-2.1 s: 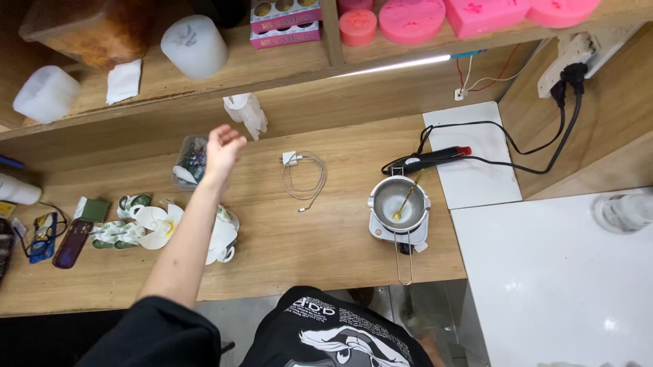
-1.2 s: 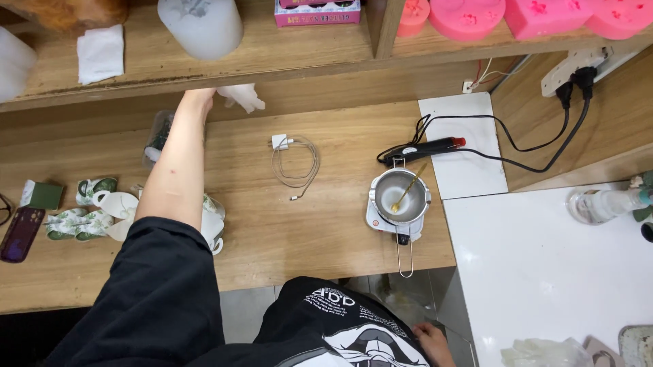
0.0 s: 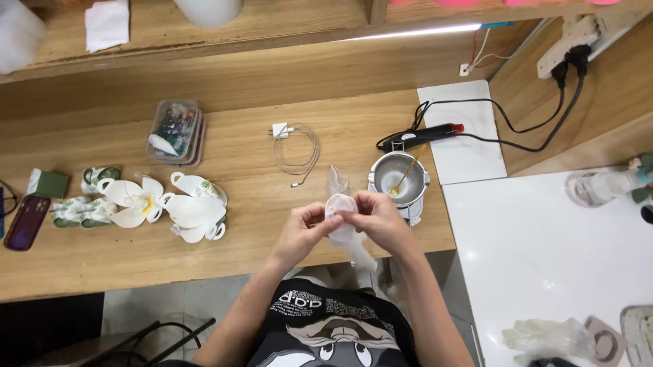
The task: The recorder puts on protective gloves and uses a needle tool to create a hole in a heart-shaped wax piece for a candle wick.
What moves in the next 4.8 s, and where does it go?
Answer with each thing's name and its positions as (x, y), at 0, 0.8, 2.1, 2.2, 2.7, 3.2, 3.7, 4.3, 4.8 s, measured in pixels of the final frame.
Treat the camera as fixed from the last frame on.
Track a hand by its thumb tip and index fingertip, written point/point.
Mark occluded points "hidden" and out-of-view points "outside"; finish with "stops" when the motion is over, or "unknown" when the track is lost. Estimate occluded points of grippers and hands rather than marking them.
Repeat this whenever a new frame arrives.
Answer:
translucent white disposable glove: (345, 224) (330, 178) (332, 187) (332, 179) (336, 185) (333, 182) (352, 156) (329, 140) (325, 162)
left hand: (340, 220)/(342, 215) (323, 180)/(321, 161) (311, 164)/(350, 183) (332, 193)/(346, 189) (331, 212)/(340, 204) (337, 195)/(342, 190) (350, 186)/(366, 174) (317, 143)/(336, 126) (335, 193)/(342, 188)
right hand: (342, 212)/(342, 211) (343, 179)/(353, 192) (319, 205)/(323, 211) (340, 206)/(348, 204) (340, 187)/(345, 190) (338, 186)/(340, 189) (326, 176)/(331, 173) (314, 178)/(320, 187) (327, 166)/(334, 170)

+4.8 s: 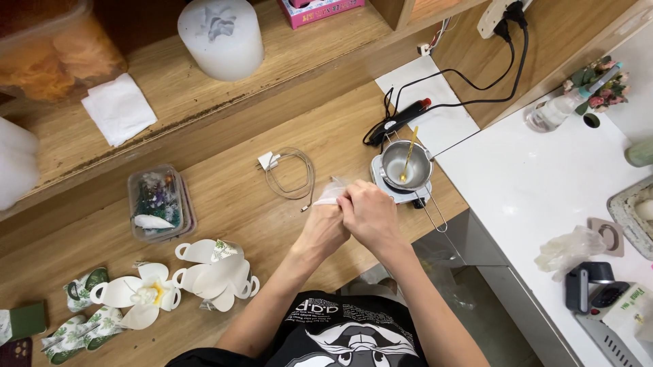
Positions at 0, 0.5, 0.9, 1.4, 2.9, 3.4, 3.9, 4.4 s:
translucent white disposable glove: (331, 194) (356, 180) (331, 190) (357, 199) (351, 246) (362, 240) (331, 185) (314, 178)
left hand: (345, 216)/(349, 209) (346, 198)/(356, 190) (315, 181)/(336, 163) (372, 215)/(380, 200) (374, 241)/(391, 254) (393, 228)/(425, 234) (334, 158)/(362, 136) (312, 140)/(328, 129)
right hand: (341, 198)/(347, 199) (321, 222)/(327, 218) (316, 233)/(324, 233) (334, 243)/(343, 245) (362, 239)/(354, 228) (380, 224)/(377, 214) (360, 205)/(358, 200) (309, 236)/(325, 229)

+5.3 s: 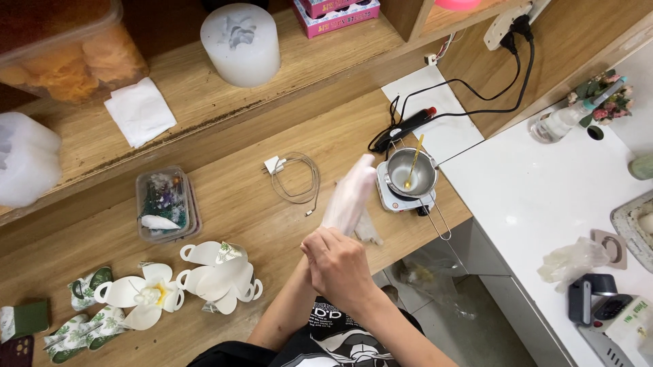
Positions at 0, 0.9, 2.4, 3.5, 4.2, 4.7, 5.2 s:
translucent white disposable glove: (348, 199) (315, 218) (322, 250) (346, 271) (335, 257) (329, 246) (343, 266)
translucent white disposable glove: (367, 228) (367, 228) (376, 213) (382, 211) (370, 211) (373, 218) (335, 194)
left hand: (385, 190)/(383, 169) (293, 179)/(332, 175) (367, 221)/(368, 228) (377, 238)/(375, 239) (377, 230)/(375, 230) (363, 233)/(371, 219) (368, 219)/(363, 207)
right hand: (306, 250)/(309, 246) (301, 283)/(306, 279) (369, 224)/(372, 231) (390, 223)/(390, 228) (355, 231)/(358, 228) (334, 262)/(330, 253) (337, 226)/(336, 196)

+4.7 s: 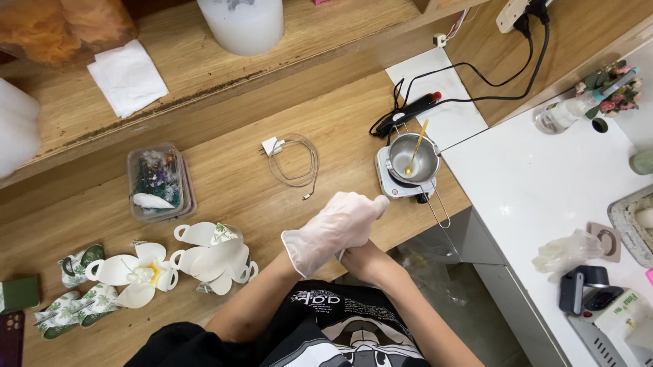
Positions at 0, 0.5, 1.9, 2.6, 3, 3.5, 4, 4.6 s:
translucent white disposable glove: (329, 232) (343, 253) (336, 256) (297, 230) (268, 204) (280, 197) (339, 251) (342, 248)
translucent white disposable glove: (379, 207) (343, 182) (384, 184) (378, 214) (339, 202) (348, 205) (371, 196) (374, 199)
left hand: (363, 220)/(373, 206) (370, 206)/(365, 194) (365, 220)/(368, 223) (342, 188)/(343, 196) (300, 157)/(306, 163) (328, 158)/(323, 162) (375, 217)/(374, 216) (373, 221)/(367, 222)
right hand: (333, 247)/(329, 238) (337, 213)/(338, 181) (355, 192)/(364, 195) (385, 212)/(367, 198) (369, 246)/(354, 224) (369, 211)/(352, 205) (372, 206)/(361, 197) (374, 211)/(371, 207)

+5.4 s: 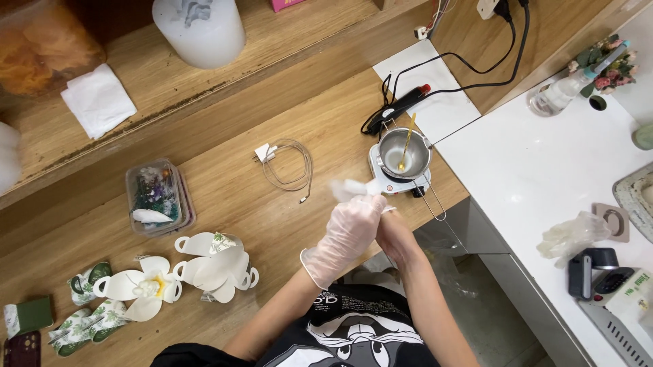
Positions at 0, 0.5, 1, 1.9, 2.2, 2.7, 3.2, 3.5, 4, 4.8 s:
translucent white disposable glove: (344, 240) (353, 251) (355, 251) (346, 257) (348, 261) (349, 266) (352, 274) (359, 285) (348, 283) (295, 238)
translucent white disposable glove: (359, 191) (378, 199) (378, 200) (371, 202) (361, 213) (371, 205) (365, 215) (363, 219) (392, 202) (404, 238)
left hand: (376, 209)/(378, 201) (379, 222)/(375, 227) (383, 228)/(378, 232) (378, 234)/(371, 236) (380, 239)/(378, 235) (387, 239)/(386, 237) (393, 248)/(385, 254) (396, 265)/(390, 268) (391, 259)/(385, 259) (342, 197)/(341, 189)
right hand: (366, 209)/(358, 204) (376, 206)/(371, 193) (381, 199)/(376, 191) (363, 191)/(357, 189) (374, 191)/(340, 218) (385, 172)/(355, 182) (369, 176)/(331, 205) (369, 180)/(336, 202) (426, 167)/(379, 153) (419, 184)/(355, 185)

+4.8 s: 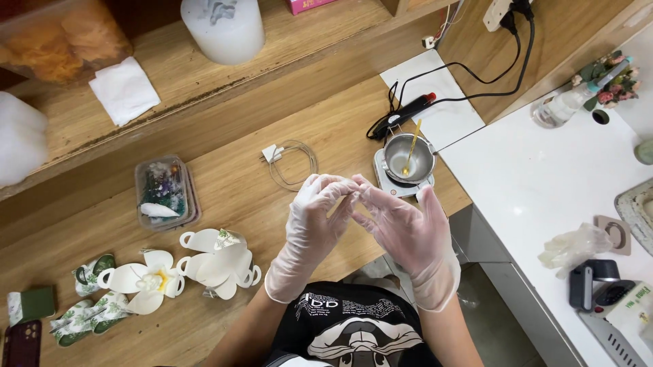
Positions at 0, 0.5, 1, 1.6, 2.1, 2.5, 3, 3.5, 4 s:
translucent white disposable glove: (306, 234) (307, 229) (311, 233) (313, 236) (311, 234) (309, 231) (316, 233) (306, 230) (374, 273)
translucent white disposable glove: (413, 236) (414, 236) (414, 238) (414, 238) (422, 243) (429, 241) (425, 245) (429, 231) (432, 219)
left hand: (353, 195)/(352, 187) (354, 199)/(346, 197) (354, 194)/(353, 191) (356, 198)/(355, 191) (358, 197)/(355, 193) (354, 191)/(352, 189) (361, 204)/(355, 202) (341, 185)/(340, 187) (421, 258)/(423, 241)
right hand: (428, 184)/(366, 183) (418, 180)/(357, 198) (424, 180)/(359, 188) (429, 183)/(368, 186) (421, 190)/(366, 196) (440, 181)/(373, 196) (407, 194)/(365, 200) (461, 179)/(396, 160) (457, 176)/(416, 151)

